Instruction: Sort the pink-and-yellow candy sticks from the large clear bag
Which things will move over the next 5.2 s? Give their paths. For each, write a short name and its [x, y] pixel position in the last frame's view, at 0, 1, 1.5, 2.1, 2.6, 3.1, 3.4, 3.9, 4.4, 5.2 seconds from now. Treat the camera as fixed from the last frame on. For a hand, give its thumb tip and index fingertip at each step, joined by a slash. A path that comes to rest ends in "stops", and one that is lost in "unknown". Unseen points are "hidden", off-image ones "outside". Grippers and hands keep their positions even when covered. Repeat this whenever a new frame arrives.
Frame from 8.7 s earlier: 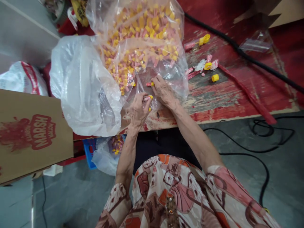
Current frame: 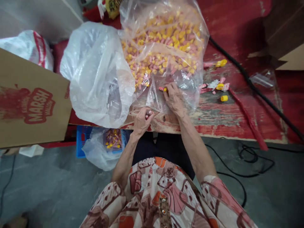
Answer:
small bunch of pink-and-yellow candy sticks: [149, 114] [153, 110] [150, 113] hidden hidden hidden hidden hidden hidden hidden
pink-and-yellow candy stick: [163, 89] [160, 99] [160, 105] [166, 105] [166, 104] [167, 104] [167, 103] [165, 104] [161, 93] [142, 113]
left hand: [152, 114]/[151, 112] [154, 112]/[153, 108] [152, 112]/[150, 108] [148, 109]/[149, 106] [152, 114]/[154, 107] [144, 121]/[144, 115] [114, 137]/[113, 133] [116, 102]/[113, 96] [119, 101]/[117, 98] [134, 110]/[138, 109]
right hand: [165, 90]/[162, 90] [155, 105]/[156, 96] [160, 99]/[162, 91] [170, 100]/[169, 104] [171, 99]/[171, 107] [170, 102]/[171, 104] [170, 103]/[172, 104] [169, 103]/[170, 105] [161, 91]/[163, 90] [139, 113]/[144, 110]

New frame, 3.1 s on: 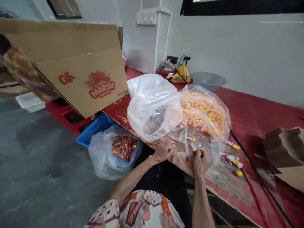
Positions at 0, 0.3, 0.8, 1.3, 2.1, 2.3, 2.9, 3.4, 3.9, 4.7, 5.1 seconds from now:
pink-and-yellow candy stick: [193, 148] [193, 148] [192, 147] [190, 138] [180, 142] [182, 145] [184, 148] [182, 149] [180, 149] [182, 147] hidden
left hand: [172, 148]/[175, 145] [136, 145]/[138, 140] [156, 121]/[157, 117] [158, 122]/[158, 120] [177, 136]/[174, 137] [181, 140]/[178, 141] [185, 143]/[180, 144] [183, 149]/[181, 148] [181, 145]/[178, 146] [182, 143]/[180, 145] [187, 151]/[187, 151]
right hand: [199, 148]/[195, 150] [198, 149]/[195, 151] [198, 148]/[194, 150] [192, 136]/[192, 136] [182, 141]/[181, 141] [187, 138]/[183, 137] [195, 138]/[188, 139] [194, 141]/[189, 142] [195, 140]/[190, 140] [194, 144]/[190, 141] [196, 144]/[190, 142]

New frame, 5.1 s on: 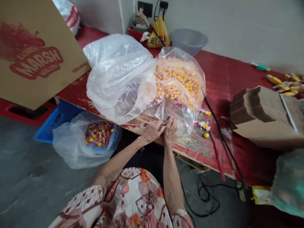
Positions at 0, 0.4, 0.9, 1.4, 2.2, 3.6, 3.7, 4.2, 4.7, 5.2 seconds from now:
left hand: [163, 126]/[163, 126] [159, 126]/[159, 126] [161, 124]/[159, 124] [157, 126]/[158, 125] [157, 123]/[157, 122] [160, 127]/[159, 127] [160, 127]/[159, 126] [161, 128]/[161, 125] [157, 125]/[157, 121] [141, 116]/[142, 111]
right hand: [171, 118]/[166, 117] [172, 118]/[168, 118] [168, 116]/[163, 115] [161, 104]/[160, 104] [168, 115]/[166, 117] [165, 119]/[167, 119] [166, 119]/[167, 119] [165, 119]/[166, 118] stops

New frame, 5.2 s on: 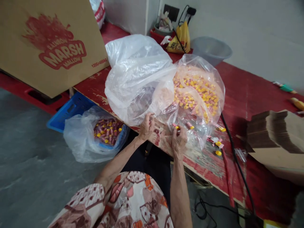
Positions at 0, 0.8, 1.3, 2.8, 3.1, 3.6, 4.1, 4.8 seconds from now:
pink-and-yellow candy stick: [177, 127] [167, 124] [166, 123] [169, 125] [171, 131] [175, 137] hidden hidden
left hand: [153, 120]/[155, 116] [143, 105]/[143, 101] [142, 109]/[141, 102] [165, 122]/[160, 120] [170, 129]/[166, 126] [176, 135]/[172, 133] [170, 134]/[170, 134] [170, 131]/[170, 130]
right hand: [177, 127]/[176, 126] [167, 123]/[165, 121] [167, 125]/[165, 121] [170, 126]/[167, 123] [184, 122]/[172, 120] [188, 124]/[178, 122] [187, 127]/[178, 125] [187, 128]/[179, 126]

